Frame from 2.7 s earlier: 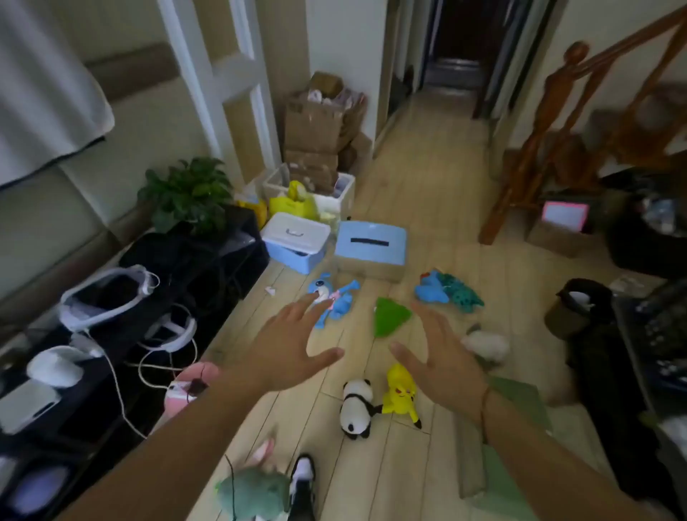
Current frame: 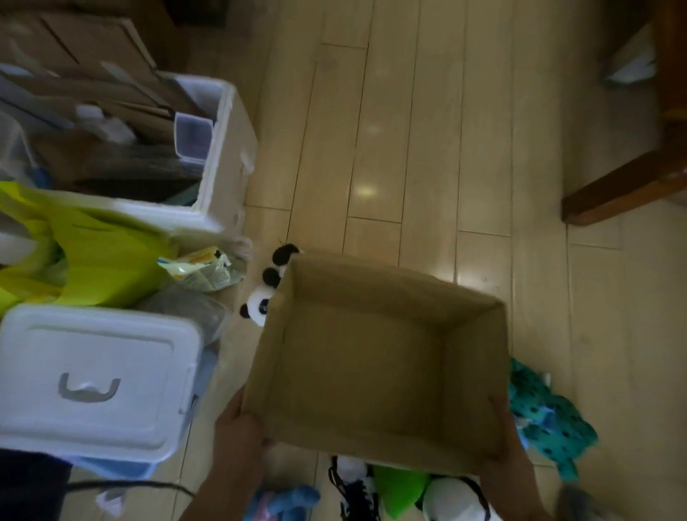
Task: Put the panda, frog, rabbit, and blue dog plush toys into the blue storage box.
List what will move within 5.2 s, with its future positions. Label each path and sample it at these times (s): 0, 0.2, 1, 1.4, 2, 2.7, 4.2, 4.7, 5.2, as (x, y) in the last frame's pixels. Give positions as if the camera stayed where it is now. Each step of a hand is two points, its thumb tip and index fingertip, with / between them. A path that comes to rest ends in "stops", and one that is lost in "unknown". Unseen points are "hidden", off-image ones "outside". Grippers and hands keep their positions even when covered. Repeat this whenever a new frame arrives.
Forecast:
blue fabric storage box: (378, 363) (428, 294) (433, 303) (430, 313) stops
small panda plush: (268, 288) (268, 288) (268, 288) (275, 286) (366, 325) (355, 321) (360, 312) stops
panda plush with green pendant: (459, 502) (459, 502) (459, 502) (459, 502) (459, 502) (459, 502) (508, 511) (465, 327) (401, 323)
left hand: (264, 418)/(268, 388) (299, 349)/(303, 309) (316, 304)/(305, 305) (272, 313)/(244, 291) (364, 294)/(385, 281) (340, 342)/(337, 302) outside/(519, 485) (475, 336)/(459, 323) (394, 351)/(391, 326)

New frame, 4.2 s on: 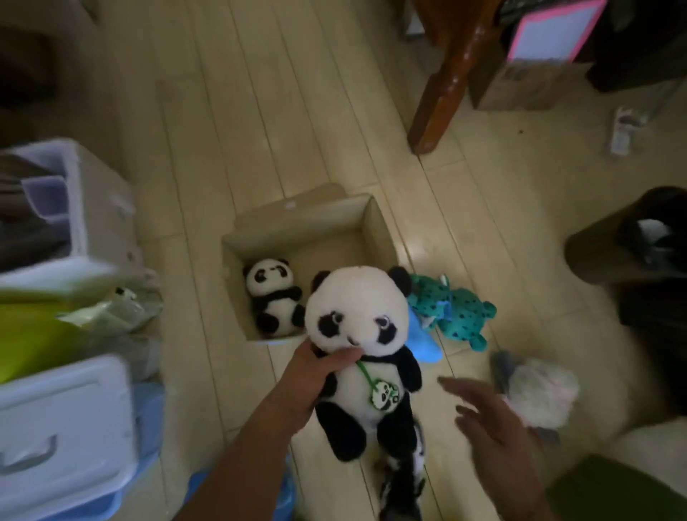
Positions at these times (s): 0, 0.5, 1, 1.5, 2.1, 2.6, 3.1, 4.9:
panda plush with green pendant: (363, 354) (333, 256) (312, 285) (312, 276) stops
green spotted frog plush: (449, 312) (449, 312) (449, 312) (449, 312) (453, 309) (479, 284) (350, 244) hidden
left hand: (361, 354)/(359, 331) (331, 255)/(323, 253) (308, 306)/(303, 290) (376, 282)/(380, 257) (444, 328)/(459, 287) (462, 296)/(465, 277) (350, 259)/(350, 257) (424, 370)/(423, 333)
right hand: (444, 418)/(438, 386) (341, 279)/(351, 252) (323, 300)/(324, 288) (393, 283)/(395, 258) (454, 333)/(467, 324) (555, 270)/(575, 268) (346, 252)/(387, 219) (519, 372)/(559, 407)

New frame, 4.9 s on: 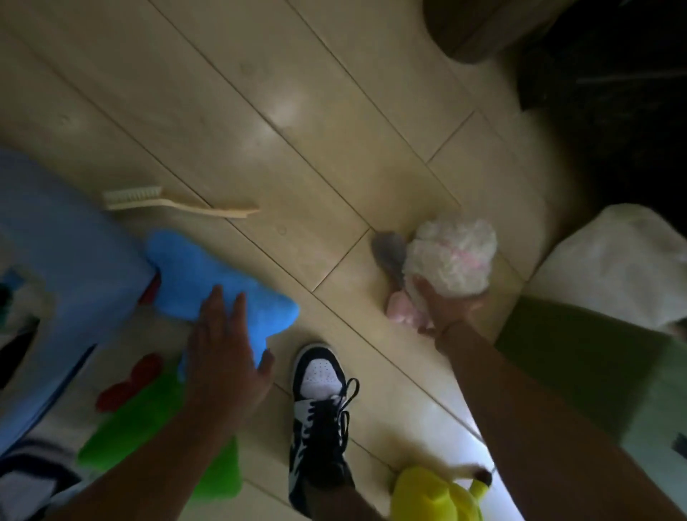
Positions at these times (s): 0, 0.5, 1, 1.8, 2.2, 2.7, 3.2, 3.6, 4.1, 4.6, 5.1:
white rabbit plush with pink ears: (442, 266) (251, 304) outside outside outside stops

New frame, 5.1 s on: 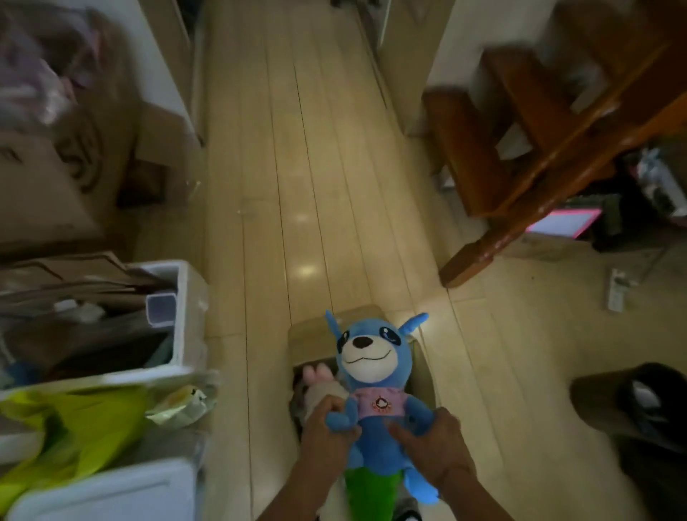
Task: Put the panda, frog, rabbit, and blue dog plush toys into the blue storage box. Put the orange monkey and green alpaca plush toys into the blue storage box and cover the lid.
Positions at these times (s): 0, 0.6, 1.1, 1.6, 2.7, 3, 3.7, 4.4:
left hand: (367, 428)/(347, 419) (365, 425)/(359, 415) (379, 442)/(370, 396) (457, 499)/(419, 423) unknown
right hand: (386, 428)/(415, 429) (385, 409)/(406, 406) (368, 416)/(388, 387) (488, 488)/(517, 439) unknown

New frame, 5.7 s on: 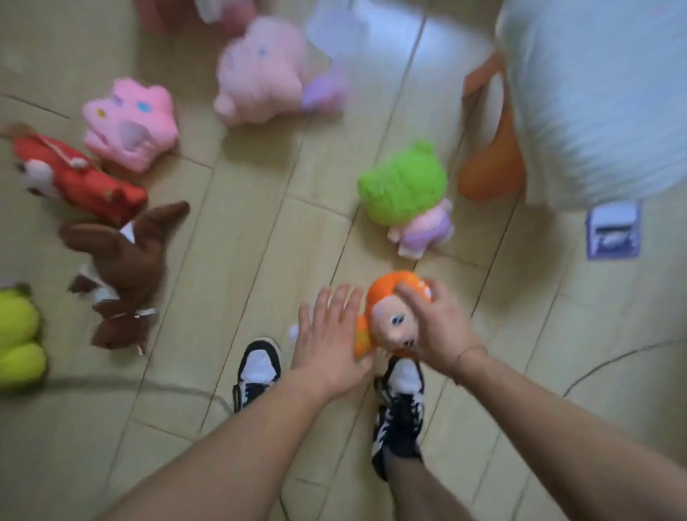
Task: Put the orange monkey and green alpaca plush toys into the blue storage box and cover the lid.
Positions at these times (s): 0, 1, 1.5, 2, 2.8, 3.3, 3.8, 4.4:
orange monkey plush: (381, 317) hidden hidden hidden hidden outside outside outside

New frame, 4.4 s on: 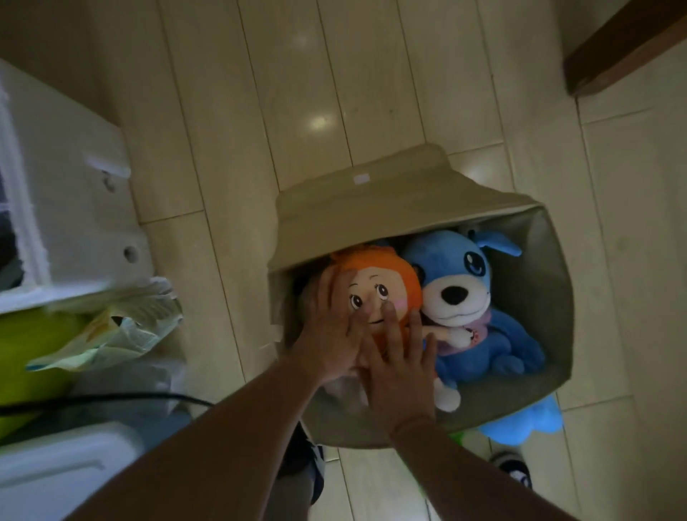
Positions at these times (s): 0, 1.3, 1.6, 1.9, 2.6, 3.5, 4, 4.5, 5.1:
orange monkey plush: (376, 317) (367, 360) stops

